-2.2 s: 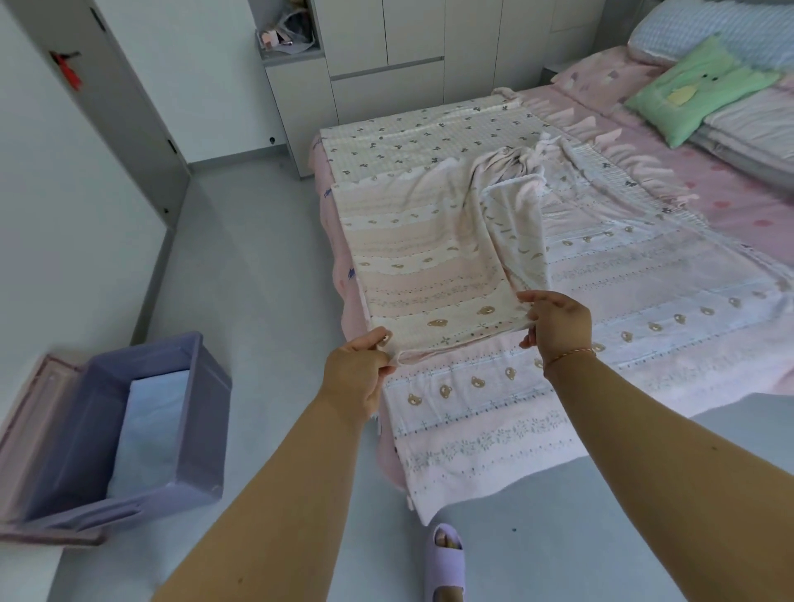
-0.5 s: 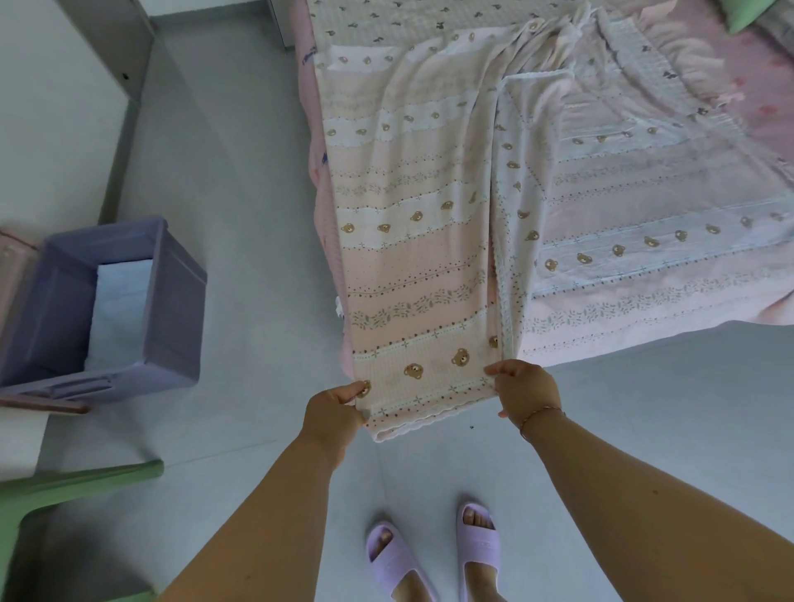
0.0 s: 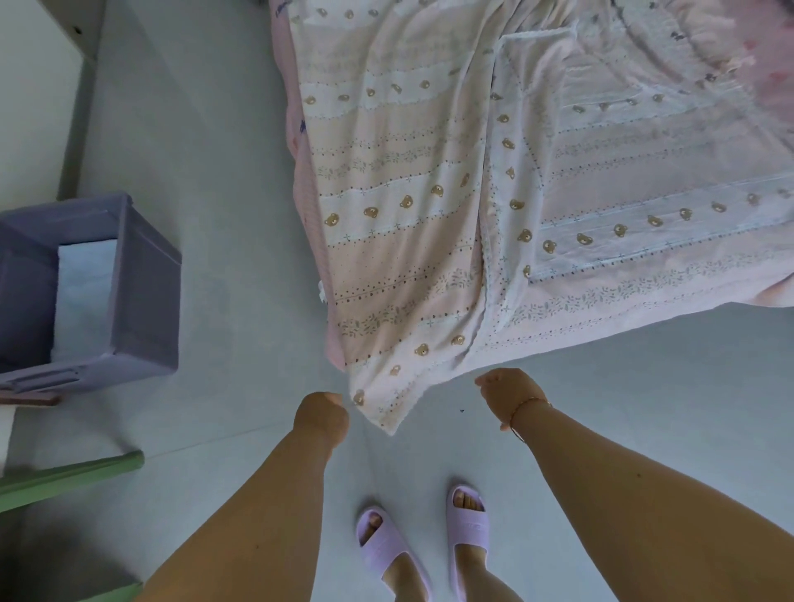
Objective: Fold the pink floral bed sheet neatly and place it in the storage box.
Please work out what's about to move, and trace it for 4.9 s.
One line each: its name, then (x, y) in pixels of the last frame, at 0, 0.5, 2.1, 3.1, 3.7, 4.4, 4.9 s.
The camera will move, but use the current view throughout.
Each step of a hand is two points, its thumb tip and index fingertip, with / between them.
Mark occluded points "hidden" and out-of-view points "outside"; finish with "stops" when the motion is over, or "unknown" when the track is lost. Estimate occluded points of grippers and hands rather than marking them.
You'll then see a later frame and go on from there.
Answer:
pink floral striped bed sheet with bear print: (502, 180) (502, 180) (519, 169) (516, 165) (519, 174) (505, 192) (482, 185)
left hand: (339, 414)/(339, 402) (398, 332)/(403, 326) (521, 189)/(494, 201) (624, 202)/(616, 212) (686, 223)/(664, 254) (668, 273)/(667, 297) (670, 195)/(663, 216)
right hand: (488, 384)/(483, 384) (532, 331)/(524, 331) (620, 188)/(613, 200) (606, 151)/(620, 193) (673, 166)/(710, 174) (711, 219)/(700, 262) (725, 158)/(712, 205)

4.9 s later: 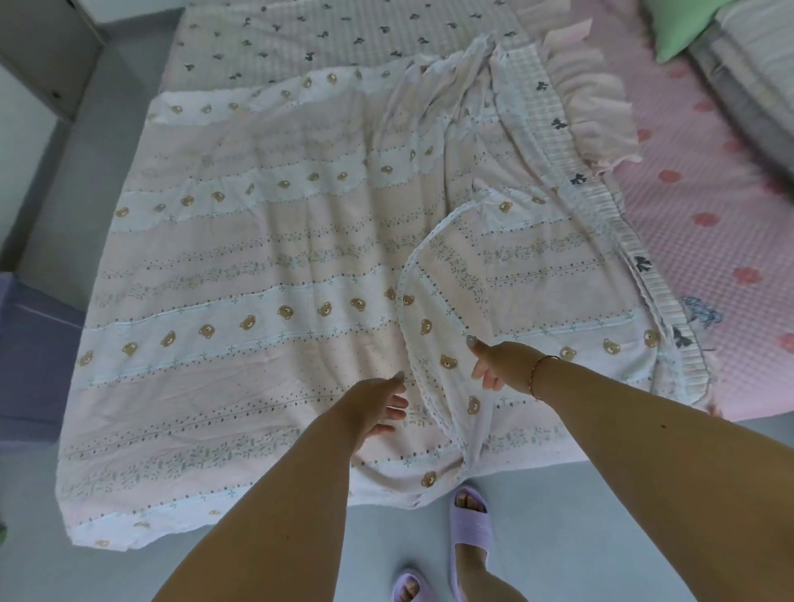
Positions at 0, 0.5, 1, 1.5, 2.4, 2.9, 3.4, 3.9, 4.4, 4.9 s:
pink floral striped bed sheet with bear print: (366, 279) (366, 279) (366, 279) (403, 261) (455, 244) (427, 235) (421, 237) (425, 212) (480, 216) (473, 234)
left hand: (402, 375)/(408, 392) (441, 321)/(439, 337) (521, 289)/(517, 305) (584, 290)/(588, 307) (585, 306)/(587, 319) (480, 285)/(481, 284) (458, 270)/(424, 277) (564, 271)/(556, 270) (662, 293)/(637, 308) (583, 304)/(598, 342)
right hand: (469, 334)/(471, 381) (523, 294)/(521, 332) (612, 295)/(628, 316) (648, 314)/(669, 318) (715, 379)/(734, 398) (615, 316)/(623, 317) (523, 301)/(529, 306) (569, 206)/(546, 231) (633, 227)/(599, 278) (603, 275)/(600, 299)

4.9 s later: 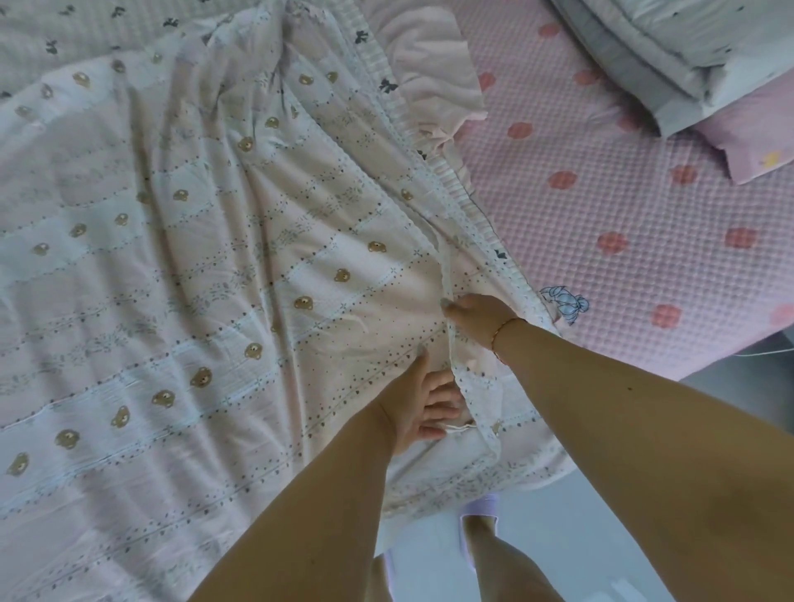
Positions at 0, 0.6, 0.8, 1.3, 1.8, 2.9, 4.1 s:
pink floral striped bed sheet with bear print: (248, 298) (236, 315) (236, 320) (232, 333) (255, 332) (248, 314) (275, 274)
left hand: (421, 344)/(457, 374) (395, 363)/(423, 398) (404, 383)/(439, 412) (416, 396)/(453, 425) (439, 426)/(469, 458) (393, 380)/(417, 398) (313, 253)/(326, 259)
right hand: (441, 297)/(454, 317) (499, 334)/(508, 309) (505, 323)/(506, 315) (530, 302)/(525, 337) (618, 395)/(614, 419) (507, 328)/(537, 307) (442, 141)/(447, 142)

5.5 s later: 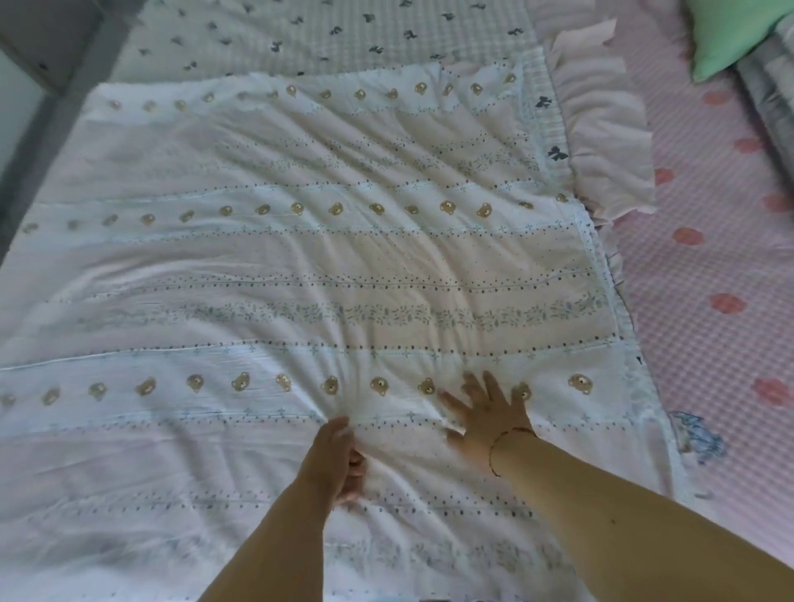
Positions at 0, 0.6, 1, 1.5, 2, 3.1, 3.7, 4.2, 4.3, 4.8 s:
pink floral striped bed sheet with bear print: (335, 317) (345, 289) (345, 289) (345, 289) (345, 289) (345, 289) (31, 464) outside outside outside
left hand: (346, 435)/(359, 428) (255, 560)/(266, 544) outside outside outside outside outside outside outside outside
right hand: (443, 428)/(441, 387) (397, 515)/(413, 462) (229, 596)/(272, 532) outside/(105, 591) (11, 514)/(36, 496) outside outside outside outside outside

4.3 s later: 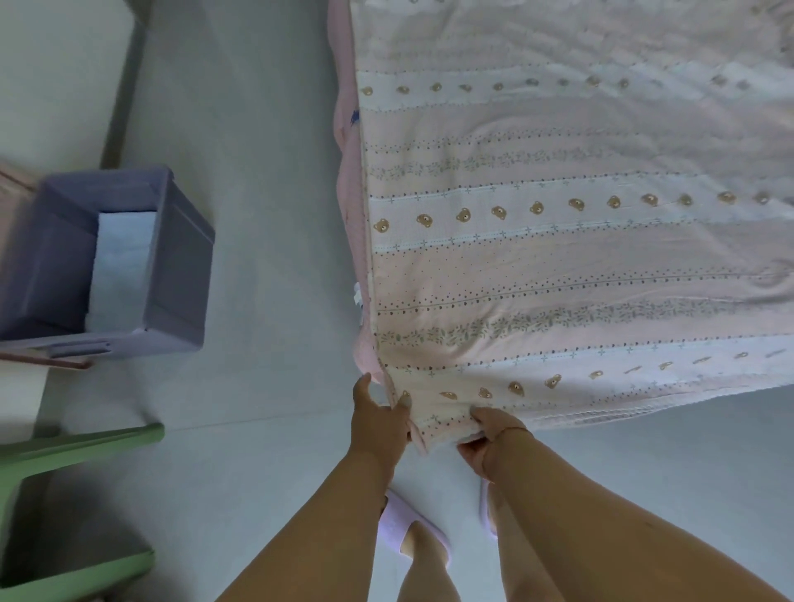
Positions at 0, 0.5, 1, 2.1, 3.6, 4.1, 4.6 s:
pink floral striped bed sheet with bear print: (577, 205) (601, 175) (618, 149) outside outside outside outside
left hand: (410, 395)/(382, 374) (449, 387)/(433, 355) (452, 342)/(465, 327) (396, 88)/(413, 80) outside unknown
right hand: (465, 408)/(463, 409) (475, 366)/(471, 371) (483, 318)/(480, 324) unknown

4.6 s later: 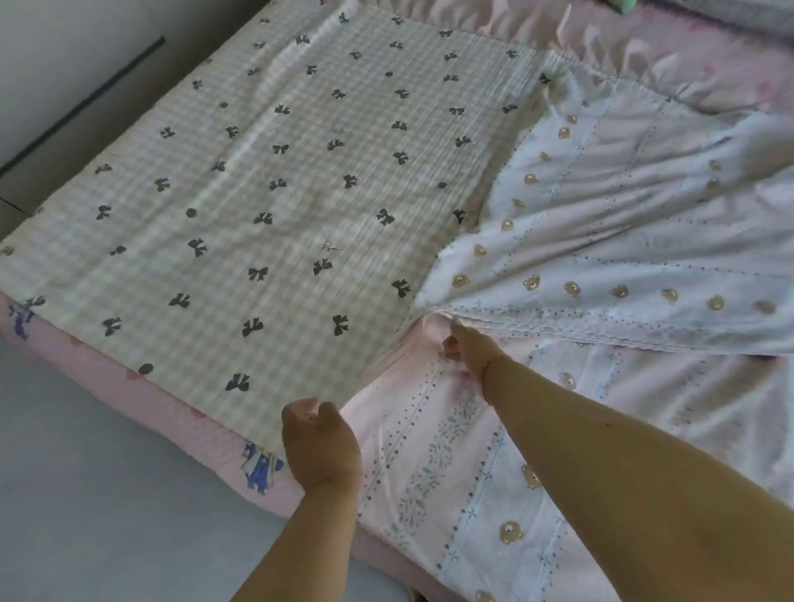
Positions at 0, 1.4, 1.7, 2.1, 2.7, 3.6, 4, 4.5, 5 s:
pink floral striped bed sheet with bear print: (608, 335) (666, 225) (644, 212) (632, 200) (632, 190) (631, 156) (607, 282) stops
left hand: (320, 421)/(321, 421) (539, 188)/(544, 184) (527, 167)/(513, 156) (487, 129)/(485, 132) (563, 147)/(559, 130) (542, 46)/(540, 43) (559, 118)/(563, 97) (587, 98)/(583, 80) (562, 159)/(561, 138)
right hand: (453, 318)/(444, 343) (593, 196)/(590, 215) (592, 195)/(594, 206) (598, 156)/(596, 162) (577, 156)/(577, 147) (608, 133)/(612, 139) (607, 132)/(607, 145) (605, 132)/(601, 147) (596, 136)/(595, 148)

